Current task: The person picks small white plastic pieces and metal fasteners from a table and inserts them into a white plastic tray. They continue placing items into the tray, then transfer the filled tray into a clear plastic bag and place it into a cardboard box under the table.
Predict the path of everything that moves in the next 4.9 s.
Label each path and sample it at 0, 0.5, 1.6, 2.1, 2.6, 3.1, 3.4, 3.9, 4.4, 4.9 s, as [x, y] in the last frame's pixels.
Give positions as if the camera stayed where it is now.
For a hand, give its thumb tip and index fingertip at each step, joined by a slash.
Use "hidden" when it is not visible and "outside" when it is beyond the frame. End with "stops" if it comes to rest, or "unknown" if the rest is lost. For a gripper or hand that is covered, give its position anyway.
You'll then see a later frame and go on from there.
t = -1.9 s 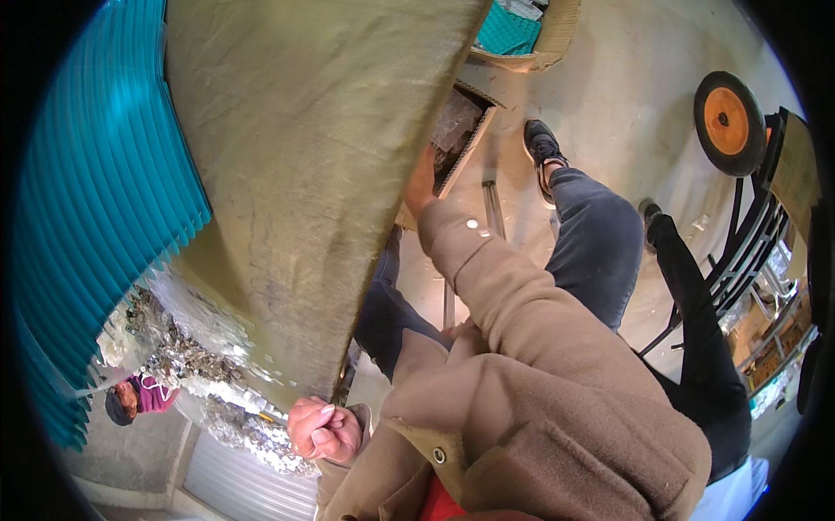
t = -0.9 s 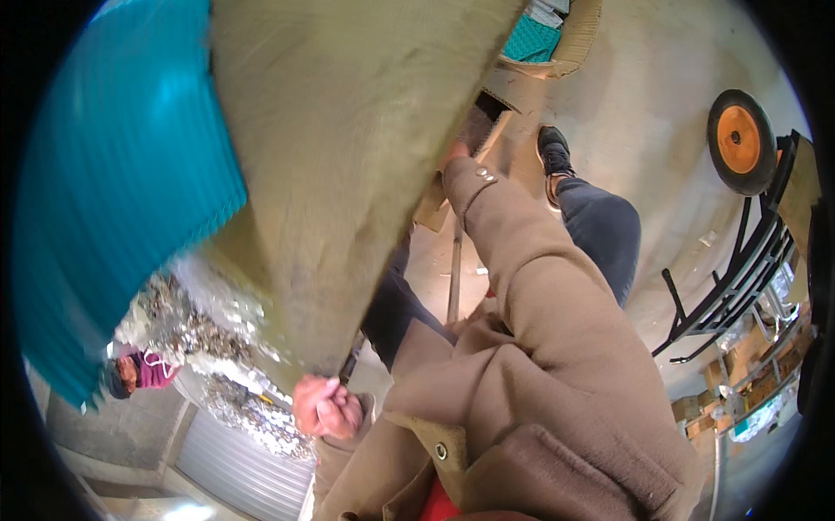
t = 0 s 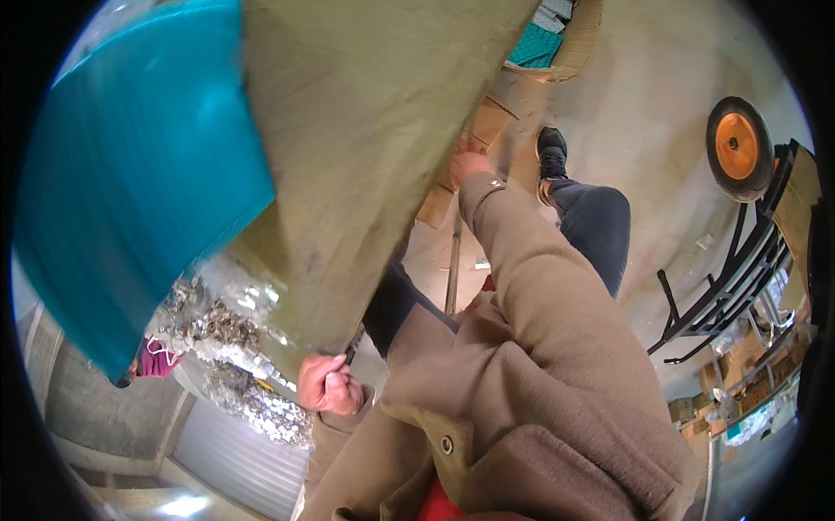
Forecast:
small brown cardboard box with flaps: [475, 143] [448, 172] [448, 172] [448, 172] [451, 133] [503, 124] [500, 129] [449, 142] [446, 152] [446, 152]
left hand: [332, 375]/[337, 356] [331, 346]/[347, 339] [281, 412]/[273, 403] [275, 388]/[261, 375] [339, 323]/[321, 307] [351, 338]/[336, 327] [351, 345]/[332, 332] [347, 342]/[319, 324] stops
right hand: [457, 162]/[456, 149] [466, 210]/[455, 191] unknown

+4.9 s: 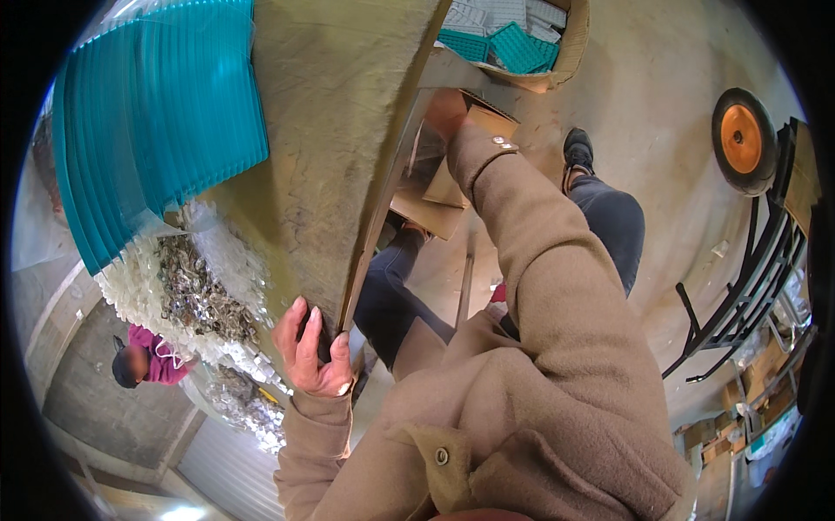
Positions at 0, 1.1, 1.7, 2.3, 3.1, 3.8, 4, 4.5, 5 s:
clear plastic bag: [425, 151] [420, 150] [418, 145] [417, 153] [434, 280] [382, 479] [351, 467] [323, 500] [298, 502]
left hand: [341, 332]/[315, 310] [339, 329]/[314, 307] [339, 324]/[315, 301] [341, 311]/[319, 290] [372, 356]/[345, 360] [336, 490]/[358, 472] [307, 472]/[295, 448] [303, 504]/[267, 488] [295, 510]/[282, 500]
right hand: [422, 97]/[425, 98] [419, 102]/[424, 106] [430, 93]/[433, 100] [434, 92]/[437, 95] [491, 260]/[476, 243] [292, 474]/[293, 465] [284, 474]/[285, 456] [306, 516]/[268, 505] [290, 514]/[279, 509]

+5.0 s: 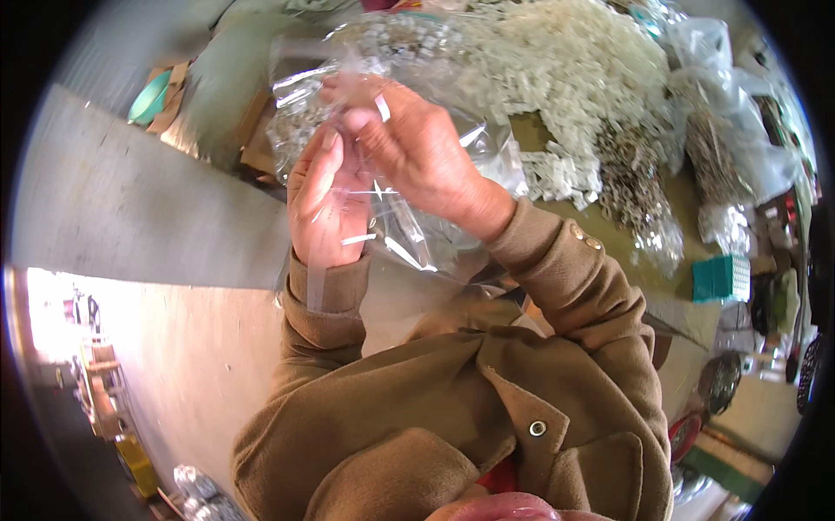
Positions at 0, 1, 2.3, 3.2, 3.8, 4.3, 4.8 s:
clear plastic bag: [398, 176] [384, 119] [462, 170] [456, 194] [439, 204] [475, 229] [429, 209]
left hand: [316, 140]/[346, 110] [346, 94]/[341, 90] [395, 145]/[385, 134] [390, 197]/[390, 203] [342, 151]/[344, 145] [435, 217]/[441, 165] [394, 186]/[399, 194]
right hand: [345, 133]/[334, 95] [405, 45]/outside [550, 160]/[550, 155] [532, 167]/[528, 167] [529, 204]/[518, 208] [522, 202]/[518, 204] [525, 200]/[578, 164]

